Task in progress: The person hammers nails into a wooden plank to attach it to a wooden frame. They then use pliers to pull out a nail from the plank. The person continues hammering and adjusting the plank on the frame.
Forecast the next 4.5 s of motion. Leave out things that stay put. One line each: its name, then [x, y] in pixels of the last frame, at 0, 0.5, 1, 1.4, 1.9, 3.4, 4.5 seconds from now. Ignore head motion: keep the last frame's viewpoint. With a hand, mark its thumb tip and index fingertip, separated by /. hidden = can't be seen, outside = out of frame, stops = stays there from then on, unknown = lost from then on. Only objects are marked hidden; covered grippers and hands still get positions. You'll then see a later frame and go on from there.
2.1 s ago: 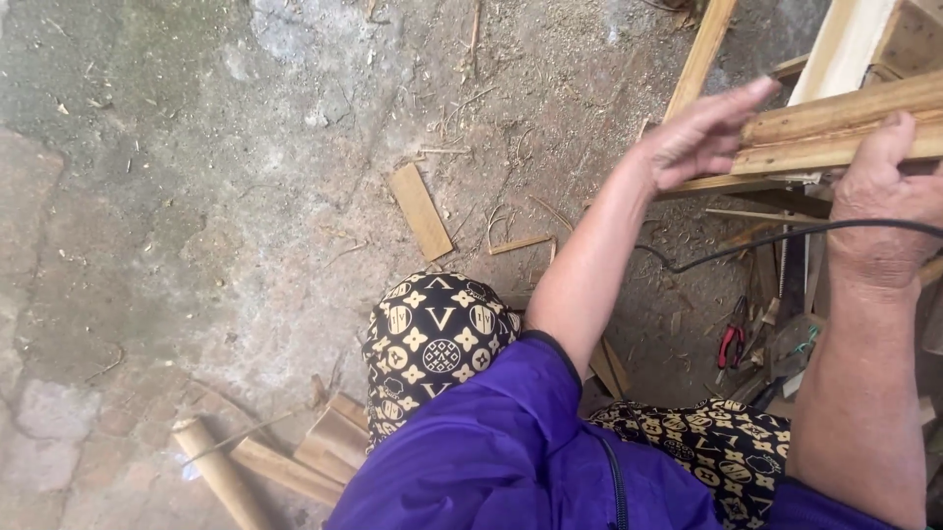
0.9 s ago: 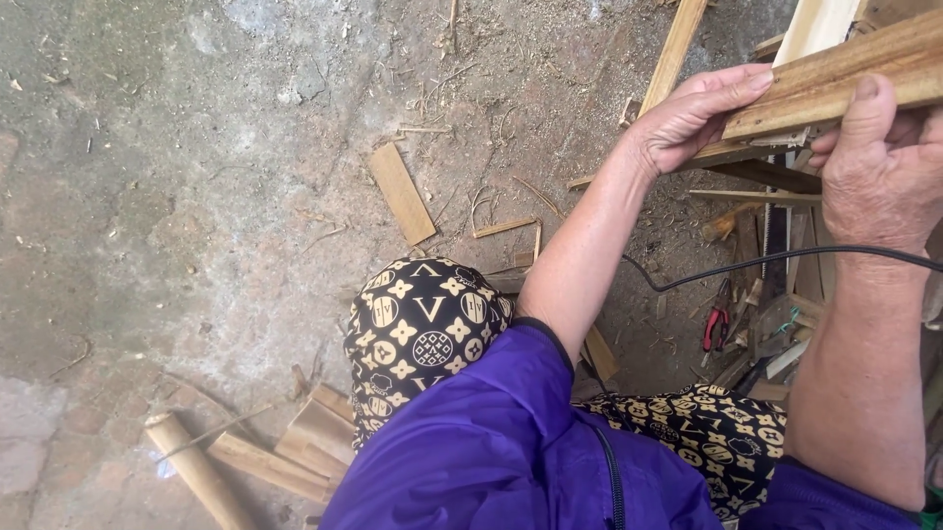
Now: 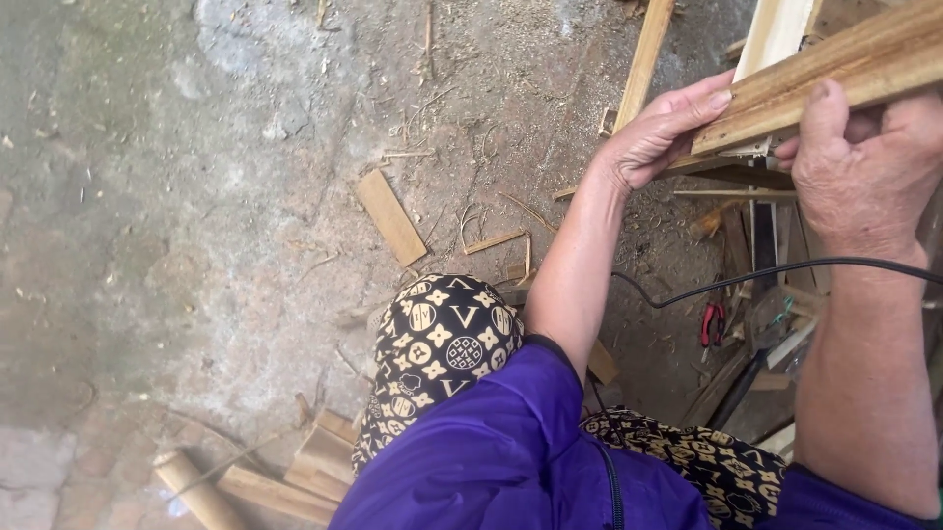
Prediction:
wooden plank: [832, 74] [803, 87] [811, 90] [934, 44] [905, 54] [801, 79] [814, 184]
left hand: [725, 106]/[745, 79] [723, 105]/[738, 72] [717, 107]/[732, 80] [717, 113]/[736, 87] [722, 103]/[733, 69] [713, 101]/[730, 76] [779, 161]/[819, 127]
right hand: [825, 79]/[808, 122] [822, 71]/[800, 93] [820, 86]/[801, 106] [828, 92]/[817, 100] [835, 90]/[842, 84] [821, 76]/[825, 87] [668, 203]/[661, 217]

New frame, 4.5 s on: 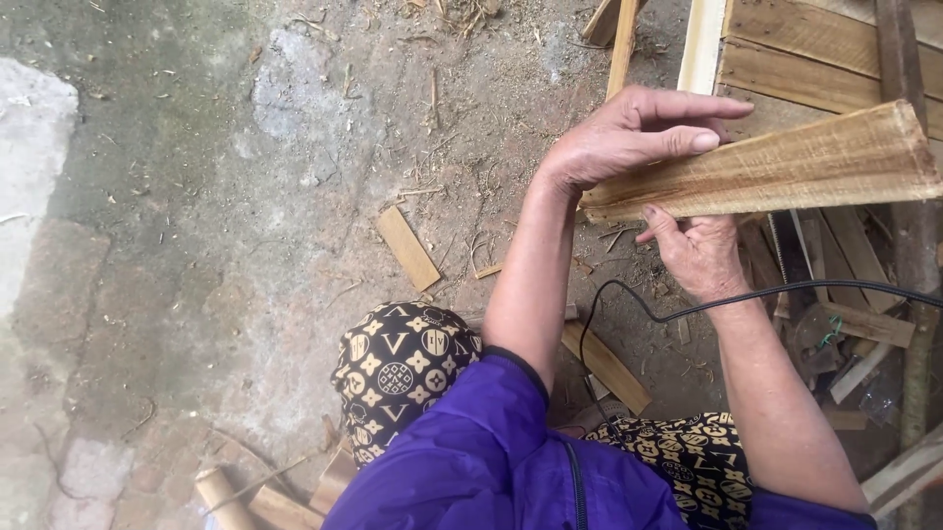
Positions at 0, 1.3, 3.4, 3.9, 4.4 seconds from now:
wooden plank: [766, 168] [737, 88] [640, 115] [648, 110] [667, 100]
left hand: [710, 144]/[744, 112] [651, 94]/[672, 80] [630, 100]/[650, 105] [636, 99]/[658, 97] [647, 94]/[669, 94]
right hand: [648, 207]/[645, 222] [782, 67]/[772, 102] unknown

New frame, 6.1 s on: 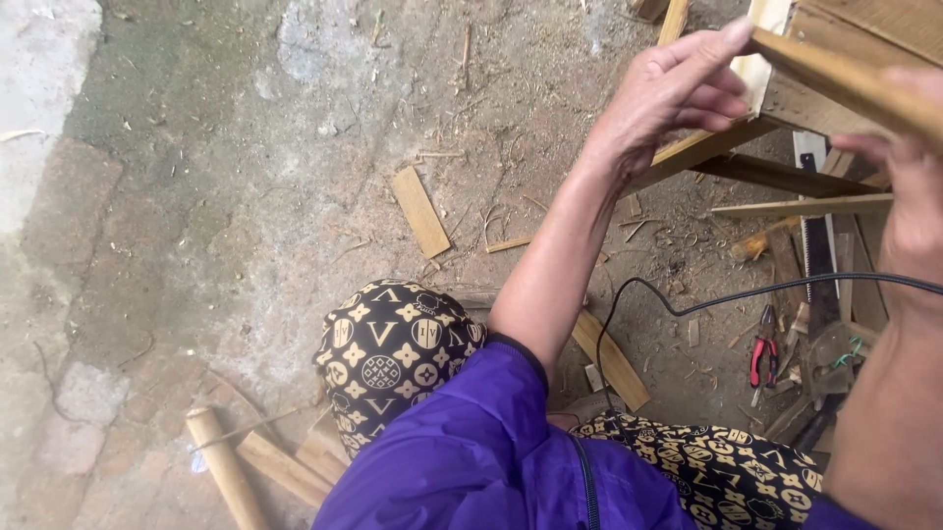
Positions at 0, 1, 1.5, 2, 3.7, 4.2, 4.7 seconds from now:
wooden plank: [855, 85] [845, 275] [849, 283] [864, 286] hidden hidden [796, 372]
left hand: [736, 33]/[755, 50] [910, 192]/[928, 135] [905, 191]/[915, 138] [929, 259]/[907, 271] [845, 492]/[908, 492] [915, 492]/[843, 521] [834, 420]/[810, 364]
right hand: [900, 138]/[850, 148] [819, 270]/[813, 249] [815, 280]/[822, 271] [818, 309]/[786, 282] unknown

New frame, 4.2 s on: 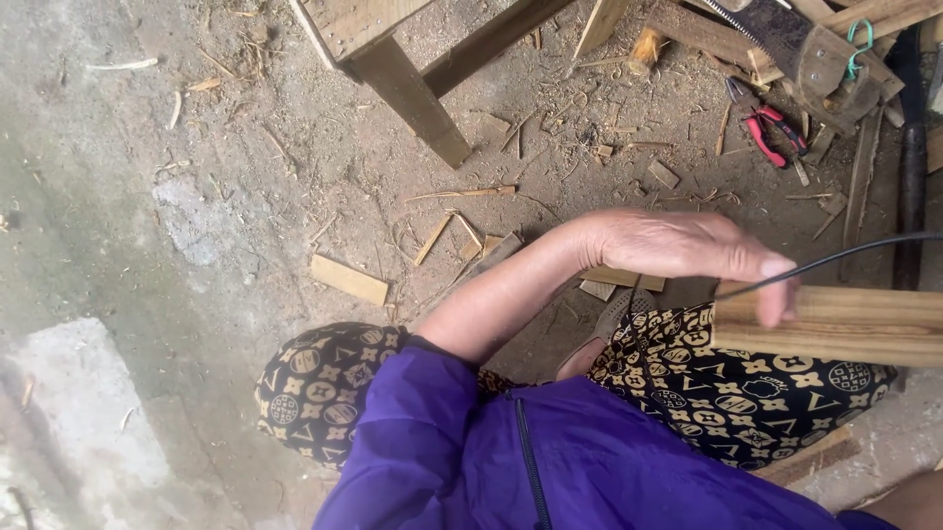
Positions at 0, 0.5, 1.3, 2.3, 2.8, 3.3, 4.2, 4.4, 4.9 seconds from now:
wooden plank: hidden [812, 125] [513, 92] [502, 85] [495, 87] [490, 92] [542, 48] [500, 46] [457, 58]
red-handled pliers: [763, 125] [763, 125] [763, 125] [763, 125] [763, 125] [756, 142] [503, 174] [450, 153] [252, 196]
hand saw with wooden handle: [778, 26] [778, 26] [778, 26] [792, 45] [778, 39] stops
left hand: [766, 271]/[775, 326] [752, 204]/[743, 141] [571, 97]/[593, 79] [481, 54]/[524, 25] [467, 52]/[504, 27] [464, 52]/[501, 20] [609, 109]/[602, 45] [559, 61]/[547, 16] [495, 35]/[478, 9]

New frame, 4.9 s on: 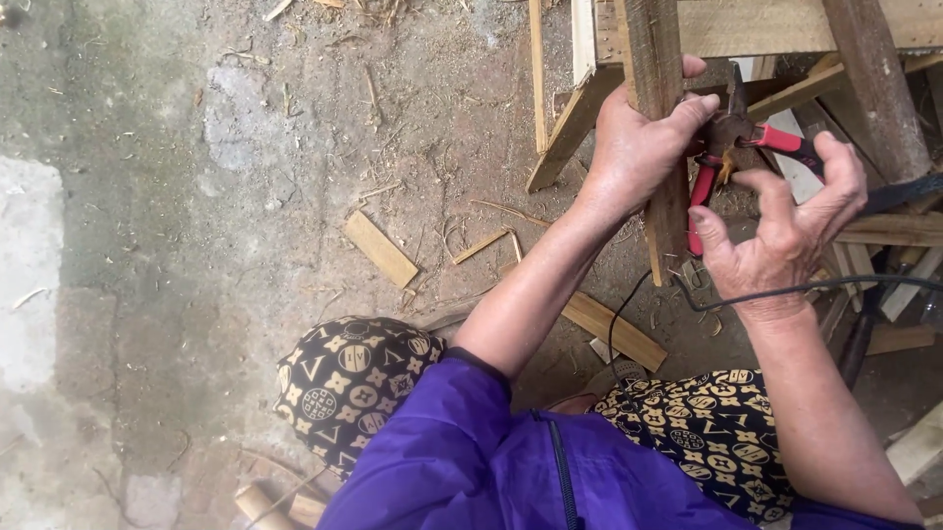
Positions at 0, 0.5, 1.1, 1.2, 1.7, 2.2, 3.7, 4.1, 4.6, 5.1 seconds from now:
wooden plank: [659, 103] [696, 106] [611, 125] [606, 123] [616, 126] [619, 135] [599, 136] [616, 127] [595, 110] [596, 118]
red-handled pliers: [737, 147] [760, 165] [714, 241] [713, 246] [713, 239] [711, 244] [716, 249] [716, 238] [709, 244] [704, 245]
left hand: [710, 102]/[703, 74] [741, 128]/[742, 94] [581, 22]/[649, 55] [570, 20]/[641, 61] [581, 28]/[654, 59] [590, 39]/[668, 71] [542, 50]/[587, 72] [562, 45]/[618, 65] [495, 39]/[570, 48] [514, 42]/[572, 58]
right hand: [696, 213]/[745, 176] [731, 203]/[749, 201] [693, 260]/[736, 272] [697, 262]/[737, 279] [703, 252]/[736, 262] [708, 254]/[734, 266] [713, 260]/[737, 275] [709, 256]/[739, 265] [699, 258]/[719, 263] [700, 249]/[726, 260]

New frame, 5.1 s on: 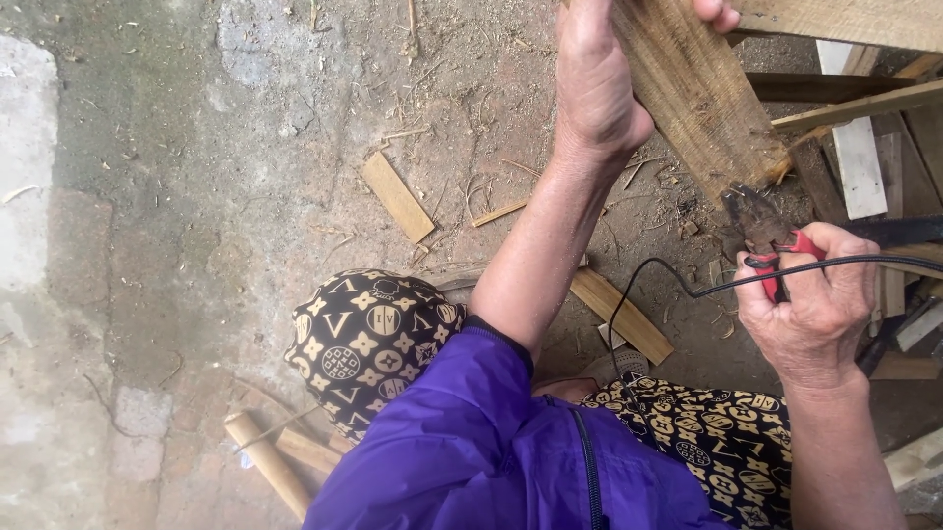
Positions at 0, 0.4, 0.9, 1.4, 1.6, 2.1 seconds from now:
wooden plank: [690, 77] [673, 82] [670, 65] [652, 65] [648, 59] [671, 71]
red-handled pliers: [771, 244] [771, 244] [800, 238] [768, 243] [775, 239] [782, 217]
left hand: outside outside/[650, 0] outside outside outside outside

